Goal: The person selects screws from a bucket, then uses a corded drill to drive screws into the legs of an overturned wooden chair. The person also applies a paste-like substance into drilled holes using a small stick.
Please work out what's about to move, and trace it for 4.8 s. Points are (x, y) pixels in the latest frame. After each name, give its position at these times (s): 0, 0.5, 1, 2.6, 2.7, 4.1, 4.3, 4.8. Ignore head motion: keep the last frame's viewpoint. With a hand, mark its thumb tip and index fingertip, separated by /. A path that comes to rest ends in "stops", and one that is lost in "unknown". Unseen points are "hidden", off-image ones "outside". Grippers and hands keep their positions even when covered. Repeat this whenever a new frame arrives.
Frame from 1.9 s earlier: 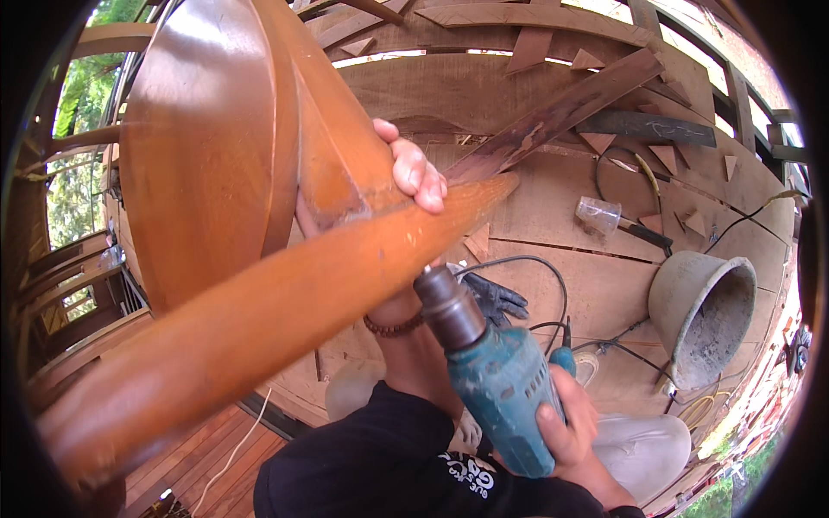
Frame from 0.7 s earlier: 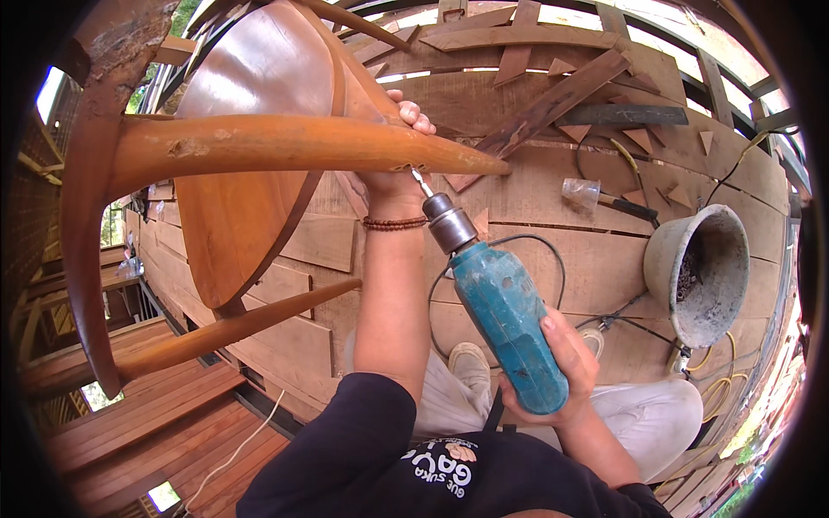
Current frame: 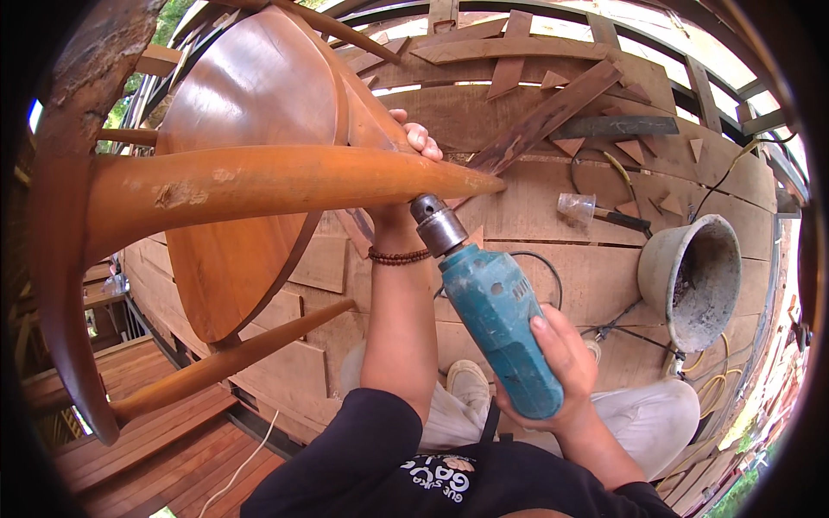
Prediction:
teal corded drill: (492, 315) (493, 319) (496, 314) (501, 306) (501, 305) (502, 309) (509, 298) (565, 274)
left hand: (362, 147)/(401, 111) (368, 155)/(404, 119) (360, 153)/(401, 118) (366, 152)/(402, 121) (366, 151)/(402, 121) (349, 148)/(401, 121) (358, 147)/(403, 120) (376, 128)/(411, 121)
right hand: (500, 380)/(535, 319) (496, 389)/(535, 321) (501, 385)/(543, 325) (507, 367)/(540, 311) (507, 368)/(541, 311) (510, 372)/(543, 311) (525, 364)/(542, 320) (569, 294)/(571, 269)

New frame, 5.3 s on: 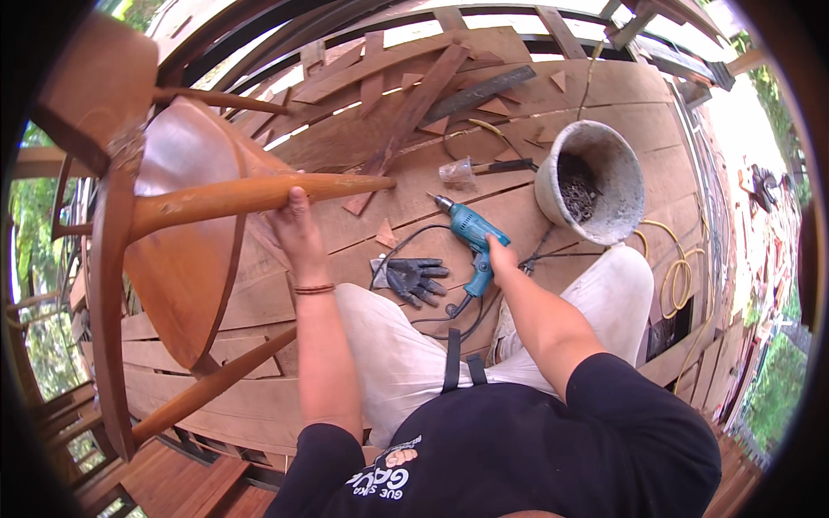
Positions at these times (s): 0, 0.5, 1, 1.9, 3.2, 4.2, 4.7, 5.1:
clear plastic cup of paste: (456, 174) (456, 174) (448, 181) (496, 225) (471, 245) (451, 232) (452, 236) (442, 230)
flat wooden stick with black handle: (496, 167) (494, 169) (477, 184) (571, 231) (535, 240) (522, 232) (517, 236) (511, 249)
left hand: (287, 191)/(294, 174) (444, 213)/(433, 187) (442, 188)/(444, 167) (478, 196)/(500, 203) (452, 197)/(471, 211) (433, 187)/(445, 204) (430, 187)/(444, 209) (418, 183)/(428, 205)
right hand: (489, 239)/(496, 248) (496, 172)/(493, 167) (492, 197)/(491, 192) (574, 278)/(573, 251) (536, 278)/(535, 271) (518, 270)/(515, 249) (518, 275)/(516, 257) (516, 266)/(507, 267)

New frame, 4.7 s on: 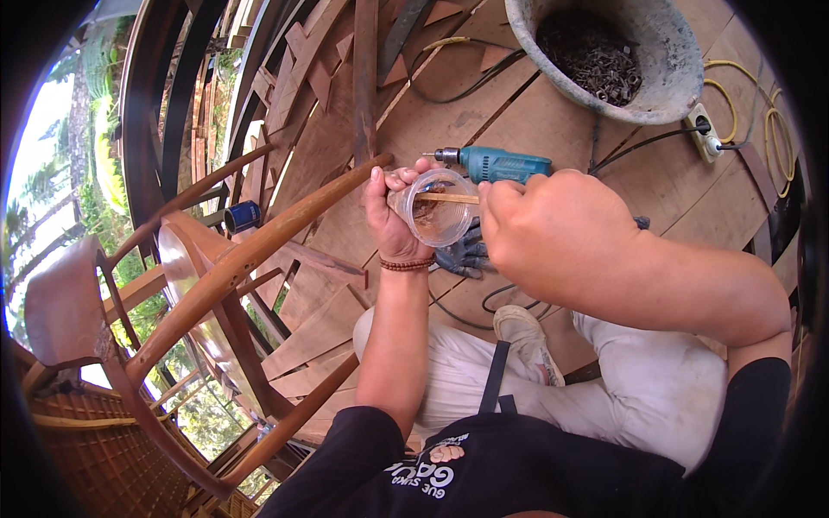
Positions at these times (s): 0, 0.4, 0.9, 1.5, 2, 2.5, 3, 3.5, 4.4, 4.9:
clear plastic cup of paste: (437, 207) (429, 203) (439, 159) (426, 116) stops
flat wooden stick with black handle: (464, 199) (490, 213) (518, 181) (400, 130) (295, 213) (232, 353) (254, 371) (268, 376) (267, 369) (270, 376)
left hand: (372, 168)/(396, 188) (363, 169)/(381, 190) (389, 161)/(409, 150) (404, 138)/(420, 129) (310, 233)/(322, 222) (257, 368)/(264, 355) (273, 386)/(275, 374) (285, 390)/(287, 378) (284, 382)/(288, 368) (282, 384)/(283, 372)
right hand: (530, 237)/(520, 208) (531, 217)/(525, 219) (539, 186)/(524, 192) (434, 142)/(427, 157) (301, 126)/(300, 115) (200, 219)/(197, 223) (229, 339)/(217, 327) (241, 382)/(211, 374) (235, 380)/(224, 373) (228, 372)/(216, 363)

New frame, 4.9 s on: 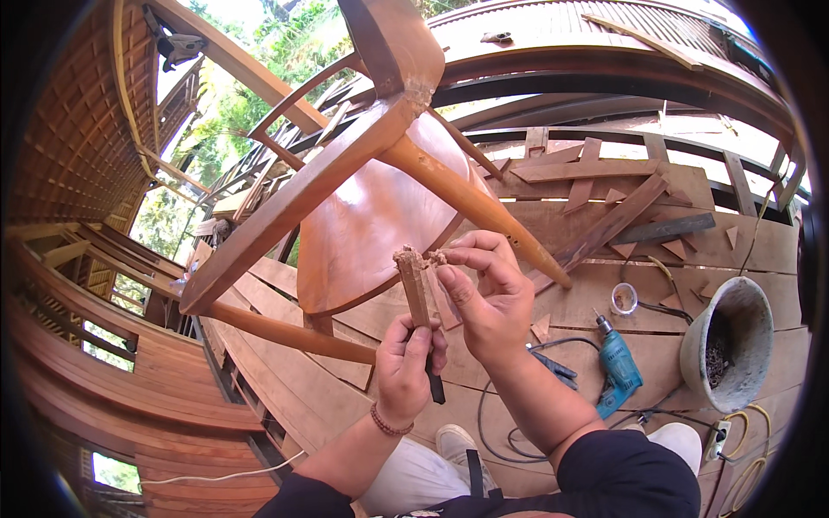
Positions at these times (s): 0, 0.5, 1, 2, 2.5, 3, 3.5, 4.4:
flat wooden stick with black handle: (418, 311) (412, 307) (396, 310) (396, 307) (396, 305) (393, 304) stops
left hand: (422, 328)/(433, 322) (412, 325)/(425, 317) (399, 327)/(413, 320) unknown
right hand: (442, 274)/(445, 258) (472, 269)/(471, 247) (514, 259)/(518, 247) (505, 245)/(513, 240) (504, 252)/(510, 240) (507, 245)/(516, 240) (493, 271)/(504, 240) (493, 266)/(509, 245)

